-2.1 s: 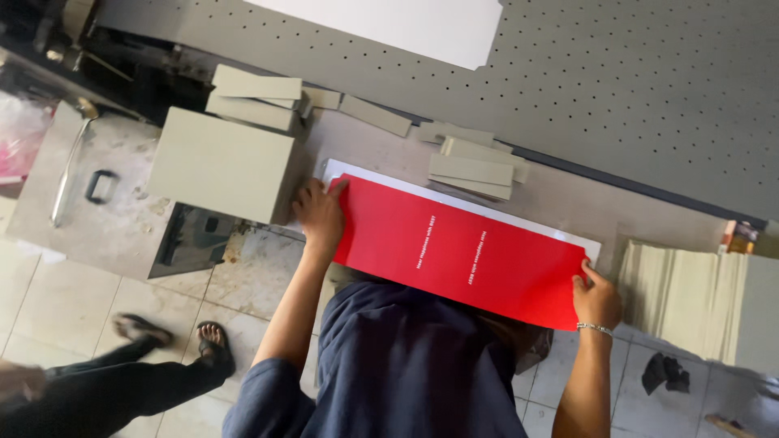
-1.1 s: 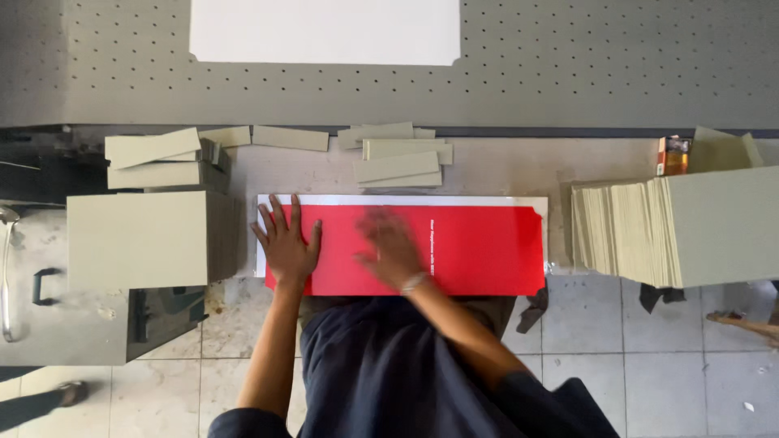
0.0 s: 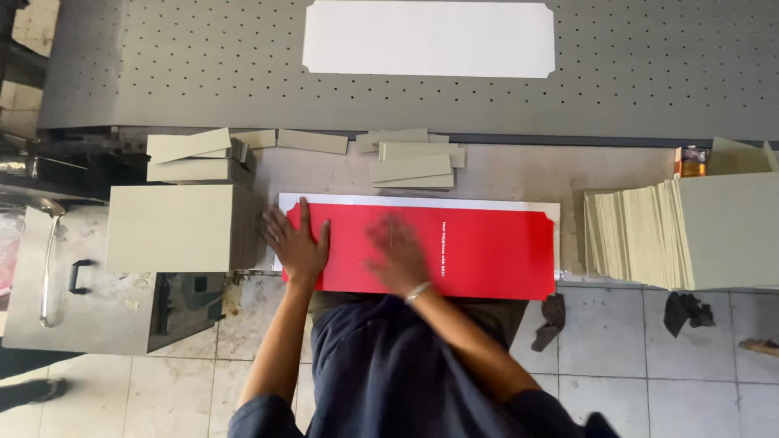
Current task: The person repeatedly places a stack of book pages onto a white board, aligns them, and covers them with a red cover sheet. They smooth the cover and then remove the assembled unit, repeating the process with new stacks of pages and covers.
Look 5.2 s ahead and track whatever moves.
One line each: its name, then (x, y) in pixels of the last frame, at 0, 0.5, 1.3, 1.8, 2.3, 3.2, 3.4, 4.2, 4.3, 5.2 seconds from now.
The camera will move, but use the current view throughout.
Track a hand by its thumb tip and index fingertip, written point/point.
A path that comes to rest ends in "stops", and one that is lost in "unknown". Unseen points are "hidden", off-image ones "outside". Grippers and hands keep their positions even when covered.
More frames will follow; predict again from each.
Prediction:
red cover sheet with grey boards attached: (417, 251) (417, 253) (416, 217) (280, 33) (446, 24) stops
large grey cardboard panel: (736, 231) (736, 231) (736, 231) (736, 231) (736, 231) (736, 231) (747, 245) (500, 262) (498, 261) (503, 251)
left hand: (330, 223)/(303, 198) (398, 284)/(425, 281) (282, 222)/(274, 210) outside (339, 221)/(328, 203) (368, 268)/(355, 239) (370, 268)/(358, 238) (376, 267)/(362, 237) (377, 266)/(362, 237) (245, 275)/(232, 239)
right hand: (366, 261)/(365, 227) (435, 286)/(421, 263) (569, 234)/(579, 226) (457, 14)/(474, 11) (504, 174)/(498, 187) (662, 294)/outside (746, 302)/(743, 263) (481, 297)/(465, 288) (479, 293)/(462, 283) (478, 286)/(460, 273)

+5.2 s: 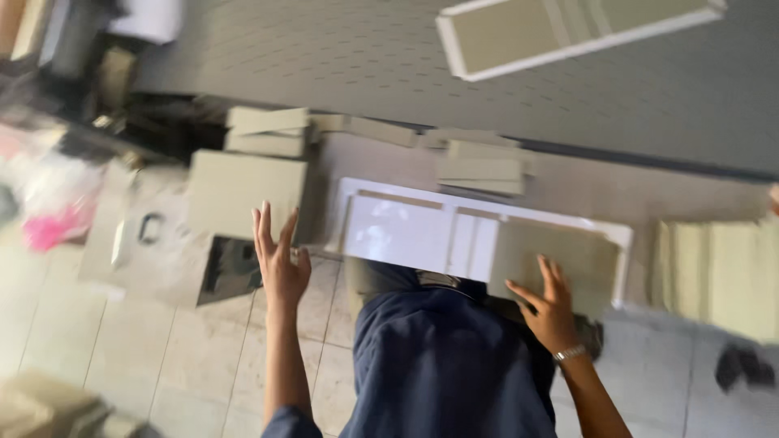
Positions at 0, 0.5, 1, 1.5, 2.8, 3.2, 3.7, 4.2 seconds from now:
large grey cardboard panel: (247, 196) (235, 199) (387, 242) (391, 235) stops
narrow grey cardboard strip: hidden (477, 173) (477, 173) (477, 173) (469, 151) (446, 145) (448, 236) (457, 240)
narrow grey cardboard strip: hidden hidden hidden hidden hidden (474, 149) (478, 142) (497, 251)
left hand: (302, 250)/(297, 213) (258, 242)/(255, 216) (398, 287)/(416, 270) (405, 273)/(417, 261) (438, 176)/(441, 152) (430, 184)/(422, 158) (439, 268)/(433, 226) (466, 265)/(462, 240)
right hand: (522, 299)/(506, 282) (514, 302)/(507, 284) (510, 295)/(504, 281) (508, 299)/(503, 281) (507, 171)/(516, 150) (494, 166)/(493, 148) (500, 161)/(502, 136) (489, 275)/(503, 260)

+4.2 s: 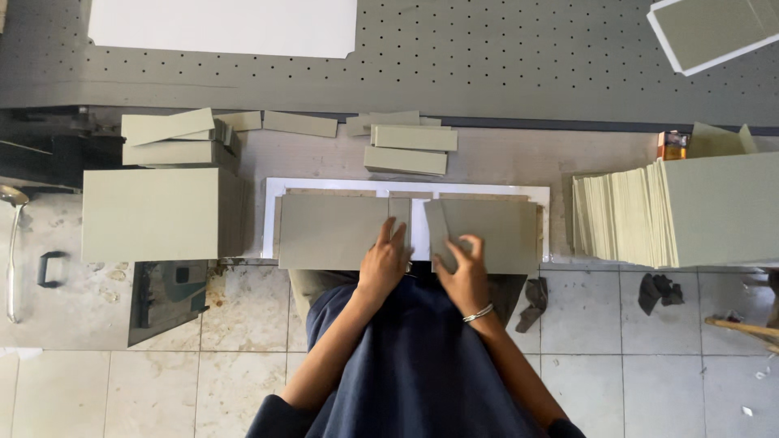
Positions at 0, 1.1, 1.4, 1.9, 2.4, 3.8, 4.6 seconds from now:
red cover sheet with white back: (223, 22) (223, 22) (223, 22) (223, 22) (223, 22) (490, 117) (409, 249)
narrow grey cardboard strip: (439, 234) (421, 232) (420, 232) (419, 232) (421, 237) (421, 237) hidden
left hand: (412, 252)/(404, 228) (403, 244)/(403, 226) (402, 245)/(400, 223) (402, 245)/(402, 207) (405, 245)/(402, 213) (286, 135)/(278, 121) (259, 233)/(266, 221)
right hand: (436, 258)/(446, 241) (421, 248)/(425, 241) (409, 246)/(414, 208) (411, 249)/(433, 198) (490, 100)/(530, 54) outside (535, 226)/(533, 216)

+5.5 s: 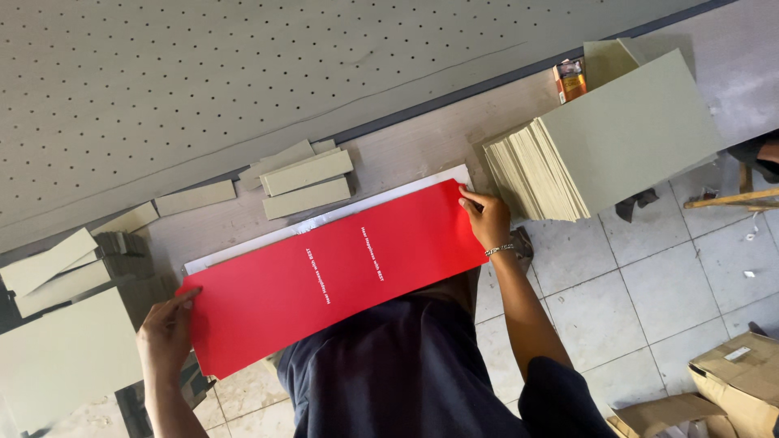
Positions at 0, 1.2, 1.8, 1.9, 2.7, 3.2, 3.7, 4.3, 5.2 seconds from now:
red cover sheet with white back: (341, 268) (358, 256) (356, 255) (357, 255) (356, 252) (351, 254) (351, 254) (349, 255) (354, 250)
left hand: (185, 305)/(194, 292) (211, 287)/(216, 268) (209, 288)/(215, 266) (208, 289)/(216, 264) (213, 279)/(206, 265) (231, 269)/(206, 255) (354, 248)/(338, 233) (239, 263)/(211, 246) (304, 279)/(285, 270)
right hand: (461, 199)/(460, 188) (466, 194)/(468, 182) (464, 194)/(465, 185) (463, 193)/(465, 186) (458, 198)/(460, 177) (344, 238)/(348, 209) (420, 199)/(434, 163) (281, 285)/(264, 255) (420, 221)/(426, 189)

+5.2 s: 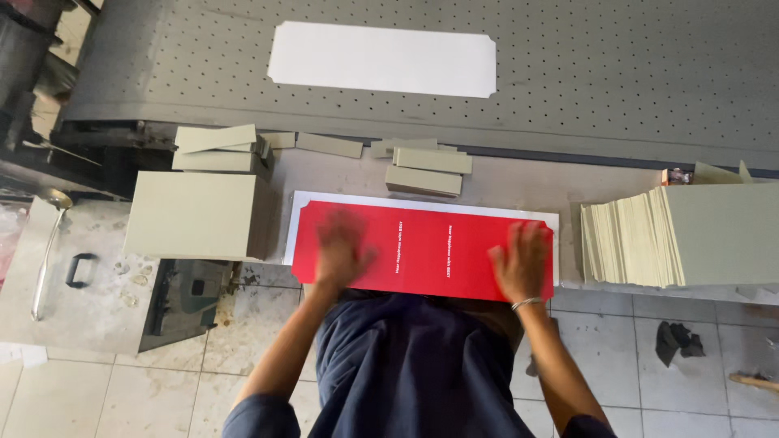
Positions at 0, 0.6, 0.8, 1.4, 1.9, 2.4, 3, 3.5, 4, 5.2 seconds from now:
red cover sheet with white back: (422, 249) (422, 251) (425, 218) (348, 99) (474, 36) stops
large grey cardboard panel: hidden hidden hidden (448, 111) (538, 35) stops
large grey cardboard panel: hidden hidden hidden (235, 82) (416, 36) stops
narrow grey cardboard strip: hidden hidden hidden (331, 98) (468, 35) stops
narrow grey cardboard strip: hidden hidden hidden (359, 104) (486, 35) stops
large grey cardboard panel: (728, 234) (728, 234) (728, 234) (728, 234) (728, 234) (728, 234) (728, 234) (737, 242) (764, 261) (491, 256)
left hand: (379, 249)/(361, 237) (398, 276)/(417, 269) (308, 214)/(313, 213) (203, 99)/(198, 88) (255, 121)/(218, 75) (350, 254)/(354, 242) (362, 262)/(356, 239) (368, 261)/(348, 228) (369, 261)/(349, 228) (313, 252)/(311, 234)
right hand: (494, 248)/(512, 222) (450, 275)/(433, 259) (542, 243)/(540, 232) (520, 131)/(545, 143) (450, 83)/(460, 74) (498, 252)/(501, 251) (660, 292)/(766, 242) (748, 292)/(736, 265) outside/(771, 277) (480, 287)/(461, 275)

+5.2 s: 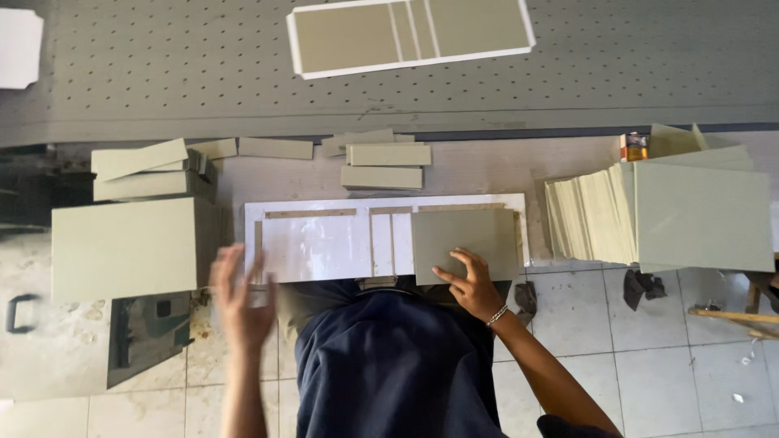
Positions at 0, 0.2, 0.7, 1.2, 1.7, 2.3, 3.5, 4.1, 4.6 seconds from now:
large grey cardboard panel: (124, 247) (124, 247) (192, 257) (319, 256) (316, 251) stops
narrow grey cardboard strip: hidden hidden (382, 174) (382, 174) (382, 174) (378, 171) (374, 249) (380, 241) (379, 243)
narrow grey cardboard strip: hidden hidden (390, 154) (390, 154) (390, 154) (390, 151) (405, 249) (403, 243) (400, 242)
left hand: (274, 272)/(267, 256) (199, 301)/(161, 256) (218, 287)/(235, 262) (346, 291)/(365, 274) (346, 286)/(362, 271) (368, 185)/(376, 172) (385, 280)/(380, 247) (394, 271)/(386, 239) (383, 261)/(383, 237)
right hand: (454, 279)/(434, 270) (454, 280)/(433, 269) (454, 279)/(438, 269) (453, 277)/(437, 266) (442, 292)/(434, 256) (413, 168)/(409, 148) (403, 276)/(412, 254) (401, 266)/(410, 246) (403, 255)/(410, 243)

